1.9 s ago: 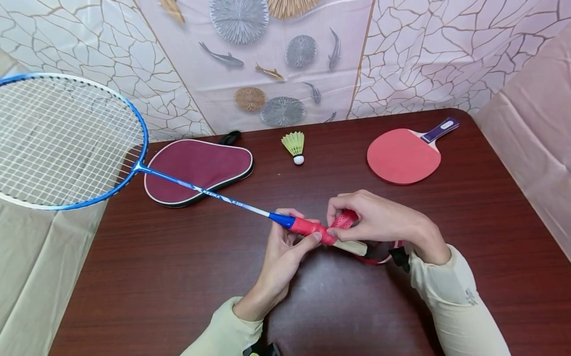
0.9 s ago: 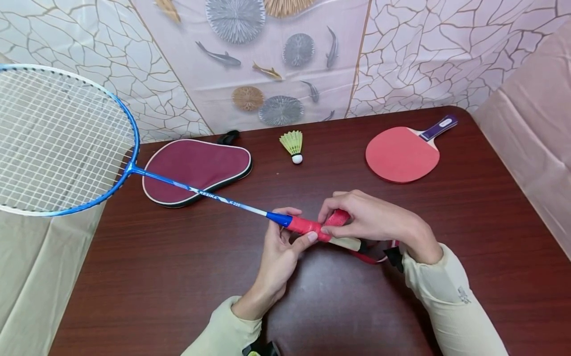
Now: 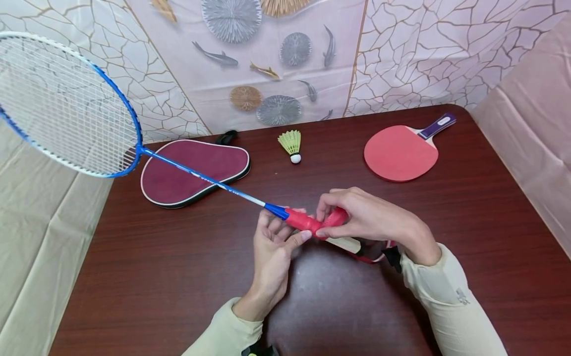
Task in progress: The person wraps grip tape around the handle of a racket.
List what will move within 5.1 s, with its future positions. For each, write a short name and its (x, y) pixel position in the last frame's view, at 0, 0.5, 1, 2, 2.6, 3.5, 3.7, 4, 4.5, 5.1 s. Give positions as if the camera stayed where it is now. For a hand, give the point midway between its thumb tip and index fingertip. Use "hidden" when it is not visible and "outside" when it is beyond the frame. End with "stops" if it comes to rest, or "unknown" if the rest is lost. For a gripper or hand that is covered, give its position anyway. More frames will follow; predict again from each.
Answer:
blue and white badminton racket: (172, 164) (172, 183) (172, 179) (165, 164) (162, 165) (184, 136) (177, 145) (176, 149) (177, 159) (171, 167)
red grip tape: (334, 220) (328, 228) (331, 225) (333, 219) (337, 217) (325, 232) (322, 232) (321, 232) (326, 232) (328, 236)
left hand: (304, 219) (308, 220) (307, 218) (304, 212) (303, 211) (296, 223) (293, 224) (293, 225) (297, 229) (296, 229)
right hand: (325, 229) (326, 234) (325, 232) (329, 229) (329, 227) (317, 234) (313, 235) (311, 237) (316, 240) (315, 240)

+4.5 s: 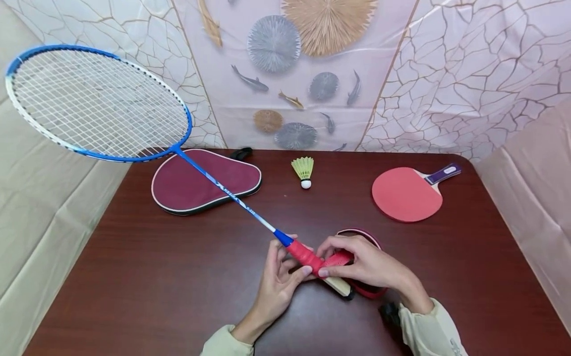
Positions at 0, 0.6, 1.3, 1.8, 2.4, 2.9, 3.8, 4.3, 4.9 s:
blue and white badminton racket: (202, 170) (195, 177) (208, 166) (201, 169) (190, 179) (189, 180) (203, 169) (191, 184) (185, 191)

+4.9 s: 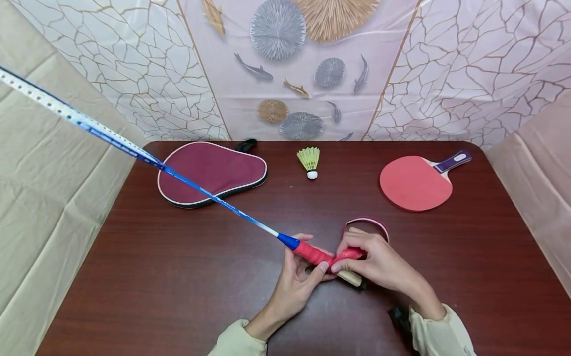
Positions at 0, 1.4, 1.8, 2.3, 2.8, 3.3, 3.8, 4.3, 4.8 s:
blue and white badminton racket: (191, 184) (187, 185) (183, 195) (181, 198) (183, 187) (200, 167) (175, 199) (174, 203) (178, 198)

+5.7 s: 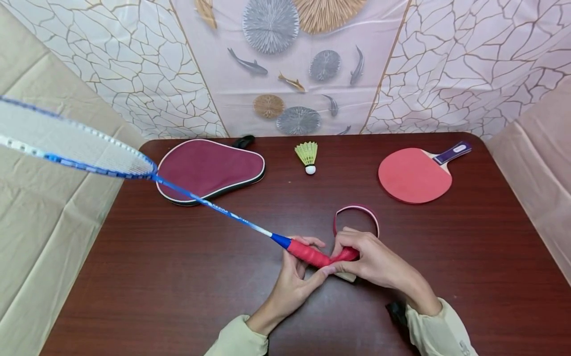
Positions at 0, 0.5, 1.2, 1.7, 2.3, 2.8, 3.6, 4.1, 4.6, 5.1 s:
blue and white badminton racket: (185, 192) (176, 199) (172, 205) (169, 210) (172, 202) (182, 185) (209, 155) (201, 163) stops
left hand: (324, 254) (324, 256) (326, 256) (325, 257) (321, 253) (321, 248) (320, 244) (322, 244) (318, 241) (317, 238)

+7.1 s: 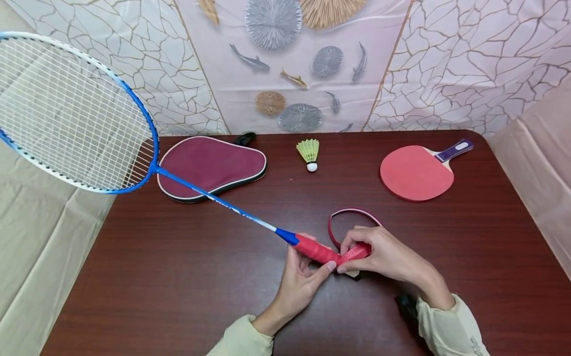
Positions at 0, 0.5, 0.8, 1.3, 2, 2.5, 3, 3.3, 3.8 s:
blue and white badminton racket: (186, 184) (186, 184) (185, 183) (187, 184) (191, 170) (191, 172) (187, 176) (181, 187) (181, 188)

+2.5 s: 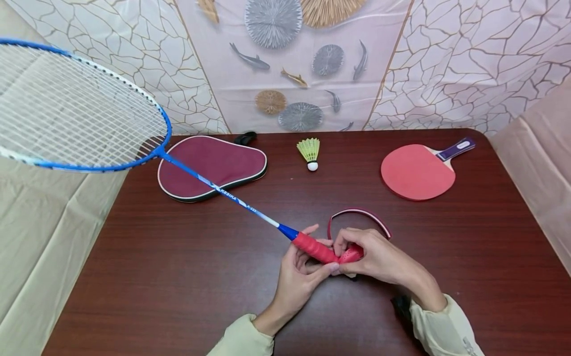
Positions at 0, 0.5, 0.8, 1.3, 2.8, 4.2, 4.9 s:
blue and white badminton racket: (191, 172) (187, 176) (182, 186) (182, 188) (184, 176) (191, 183) (188, 181)

